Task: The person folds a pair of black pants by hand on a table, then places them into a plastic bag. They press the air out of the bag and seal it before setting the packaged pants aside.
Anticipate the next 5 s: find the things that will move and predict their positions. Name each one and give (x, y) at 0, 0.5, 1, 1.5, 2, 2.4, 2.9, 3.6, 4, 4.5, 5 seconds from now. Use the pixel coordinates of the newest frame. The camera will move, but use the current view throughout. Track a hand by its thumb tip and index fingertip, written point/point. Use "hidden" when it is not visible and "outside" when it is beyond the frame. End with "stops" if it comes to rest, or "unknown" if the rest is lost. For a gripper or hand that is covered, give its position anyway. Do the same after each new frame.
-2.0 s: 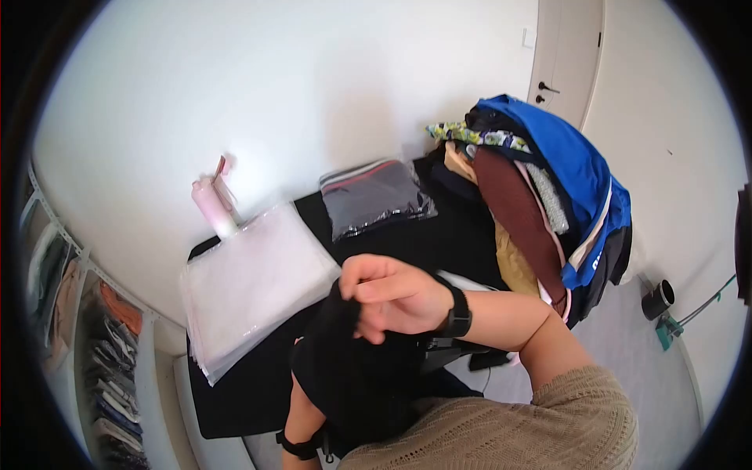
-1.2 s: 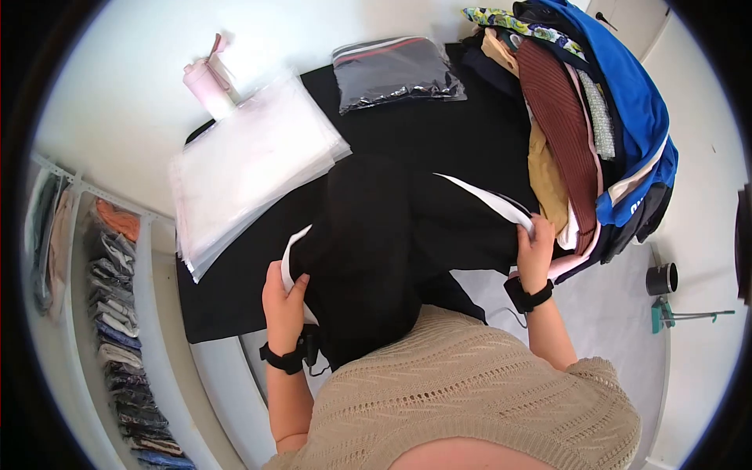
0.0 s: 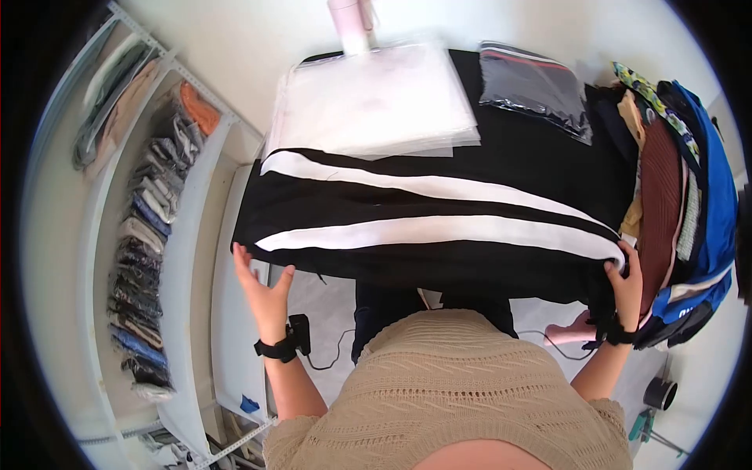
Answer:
black pants with white side stripes: (423, 229) (421, 231) (437, 250) (451, 243) (451, 244) (441, 249) (414, 253) (435, 251) (436, 247) (469, 145) (445, 158)
left hand: (288, 265)/(235, 241) (232, 224)/(220, 211) (267, 204)/(266, 172) (378, 163)/(376, 119) (418, 120)/(400, 99) (302, 149)/(290, 114) (265, 247)/(272, 259) (290, 197)/(294, 143) (286, 198)/(286, 172) (198, 127)/(191, 105) (261, 111)/(253, 94)
right hand: (612, 262)/(619, 244) (651, 255)/(650, 244) (620, 243)/(616, 236) (618, 245)/(613, 240) (616, 244)/(614, 238) (617, 242)/(614, 238) (618, 246)/(621, 235) (606, 261)/(613, 220) (620, 267)/(621, 248) (704, 178)/(702, 168) (635, 158)/(639, 129)

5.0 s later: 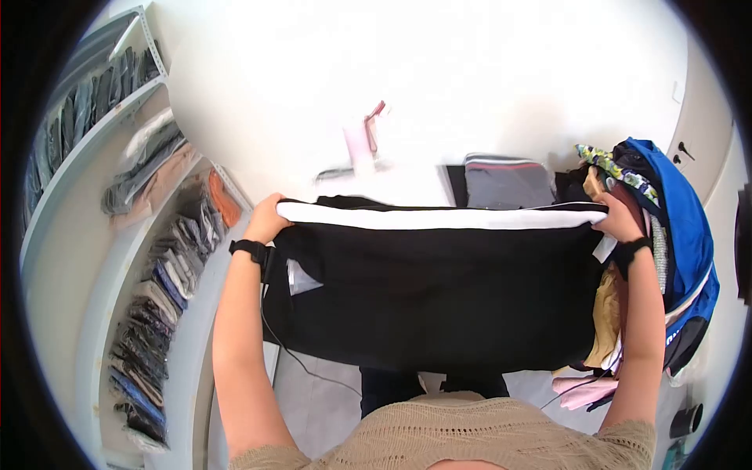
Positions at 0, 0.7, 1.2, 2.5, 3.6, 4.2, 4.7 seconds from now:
black pants with white side stripes: (435, 264) (431, 306) (461, 319) (463, 292) (480, 294) (439, 299) (414, 301)
left hand: (291, 220)/(285, 205) (256, 303)/(270, 285) (344, 238)/(354, 218) (323, 233)/(320, 204) (269, 345)/(277, 348) (284, 342)/(294, 347) (271, 324)/(261, 318)
right hand: (596, 228)/(596, 202) (619, 311)/(615, 297) (622, 317)/(620, 309) (598, 274)/(605, 267) (614, 303)/(632, 283) (695, 274)/(699, 264) (682, 277)/(689, 268)

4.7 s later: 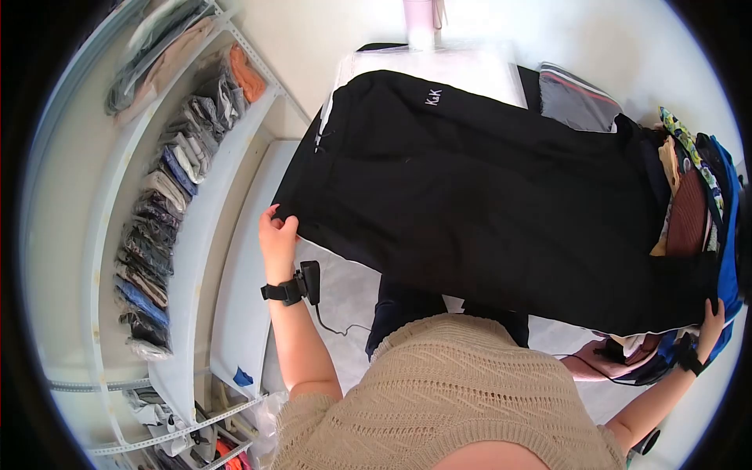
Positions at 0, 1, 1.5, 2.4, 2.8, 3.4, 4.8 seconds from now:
black pants with white side stripes: (470, 206) (528, 206) (503, 204) (506, 225) (500, 220) (525, 220) (474, 247)
left hand: (288, 211)/(277, 203) (279, 114)/(282, 85) (362, 109)/(360, 94) (347, 98)/(344, 98) (340, 92)/(337, 91) (287, 73)/(291, 70) (281, 216)/(266, 203)
right hand: (712, 301)/(718, 297) (666, 176)/(667, 166) (642, 134)/(642, 135) (658, 253)/(664, 252) (636, 269)/(643, 251) unknown

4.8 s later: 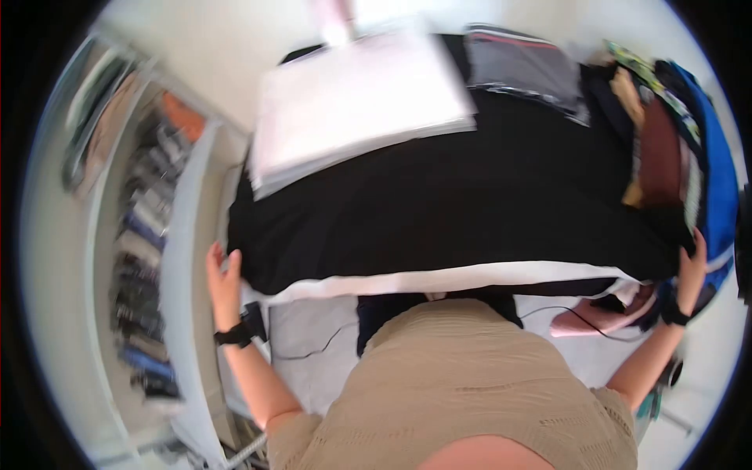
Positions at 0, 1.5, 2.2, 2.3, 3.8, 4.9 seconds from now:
black pants with white side stripes: (429, 235) (489, 237) (437, 179) (417, 116) (431, 199) (462, 226)
left hand: (234, 253)/(219, 244) (161, 223)/(165, 214) (115, 168)/(121, 162) (117, 154)/(121, 147) (302, 242)/(301, 230) (318, 149)/(317, 139)
right hand: (685, 246)/(695, 228) (722, 239)/(719, 231) (711, 162)/(706, 155) (711, 144)/(707, 133) (695, 189)/(689, 173) (686, 255)/(698, 238)

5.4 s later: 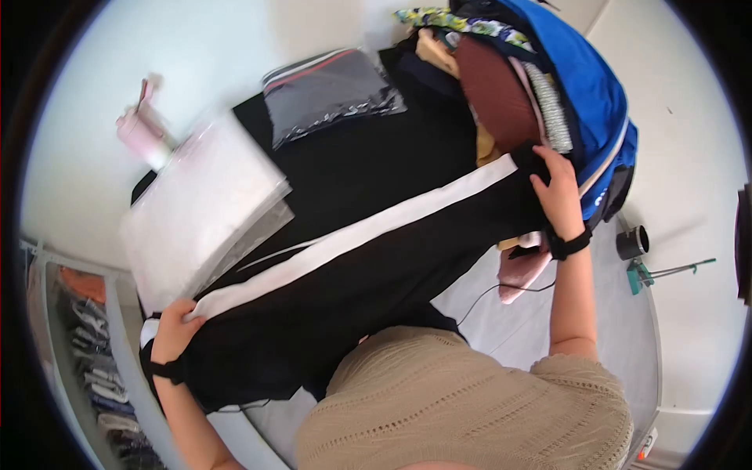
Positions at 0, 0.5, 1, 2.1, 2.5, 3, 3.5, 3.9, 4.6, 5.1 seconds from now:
black pants with white side stripes: (347, 282) (328, 301) (359, 304) (377, 288) (377, 289) (394, 273) (413, 261) (410, 238) (408, 244) (341, 287)
left hand: (200, 322)/(194, 310) (194, 348)/(195, 337) (185, 340)/(182, 335) (398, 365)/(398, 344) (397, 371)/(365, 346) (464, 281)/(462, 250) (559, 157)/(552, 153) (506, 153)/(500, 143) (494, 140)/(497, 129) (163, 307)/(164, 293)
right hand: (539, 177)/(541, 150) (563, 162)/(561, 154) (625, 210)/(615, 192) (534, 177)/(541, 165) (550, 119)/(548, 118) (535, 170)/(544, 150) (560, 181)/(547, 161) (542, 196)/(546, 187) (546, 173)/(552, 171) (534, 190)/(533, 173)

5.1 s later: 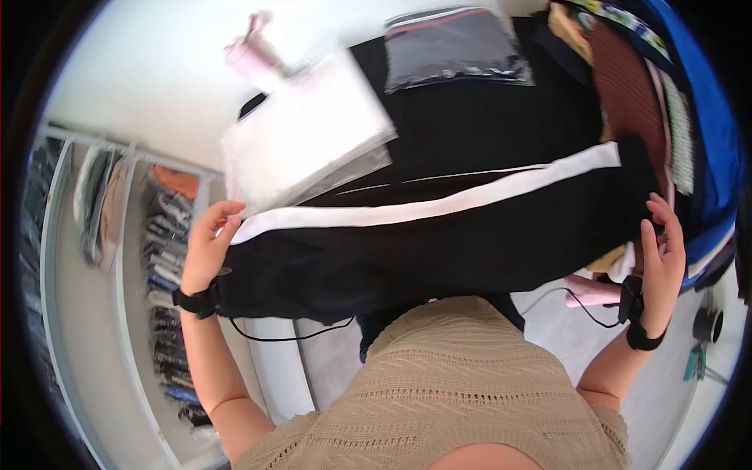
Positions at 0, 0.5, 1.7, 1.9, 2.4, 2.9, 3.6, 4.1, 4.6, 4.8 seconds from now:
black pants with white side stripes: (417, 247) (363, 253) (352, 247) (369, 241) (419, 230) (415, 234) (346, 235) (366, 220) (319, 242) (330, 237)
left hand: (237, 219)/(242, 207) (222, 228)/(222, 213) (217, 262)/(218, 255) (212, 266)/(211, 251) (214, 266)/(209, 254) (214, 266)/(208, 254) (183, 263)/(178, 252) (209, 230)/(200, 225) (260, 316)/(258, 310) (313, 316)/(299, 307)
right hand: (641, 224)/(646, 203) (518, 184)/(518, 173) (567, 175)/(573, 157) (604, 167)/(605, 144) (638, 169)/(658, 153) (636, 149)/(649, 147) unknown

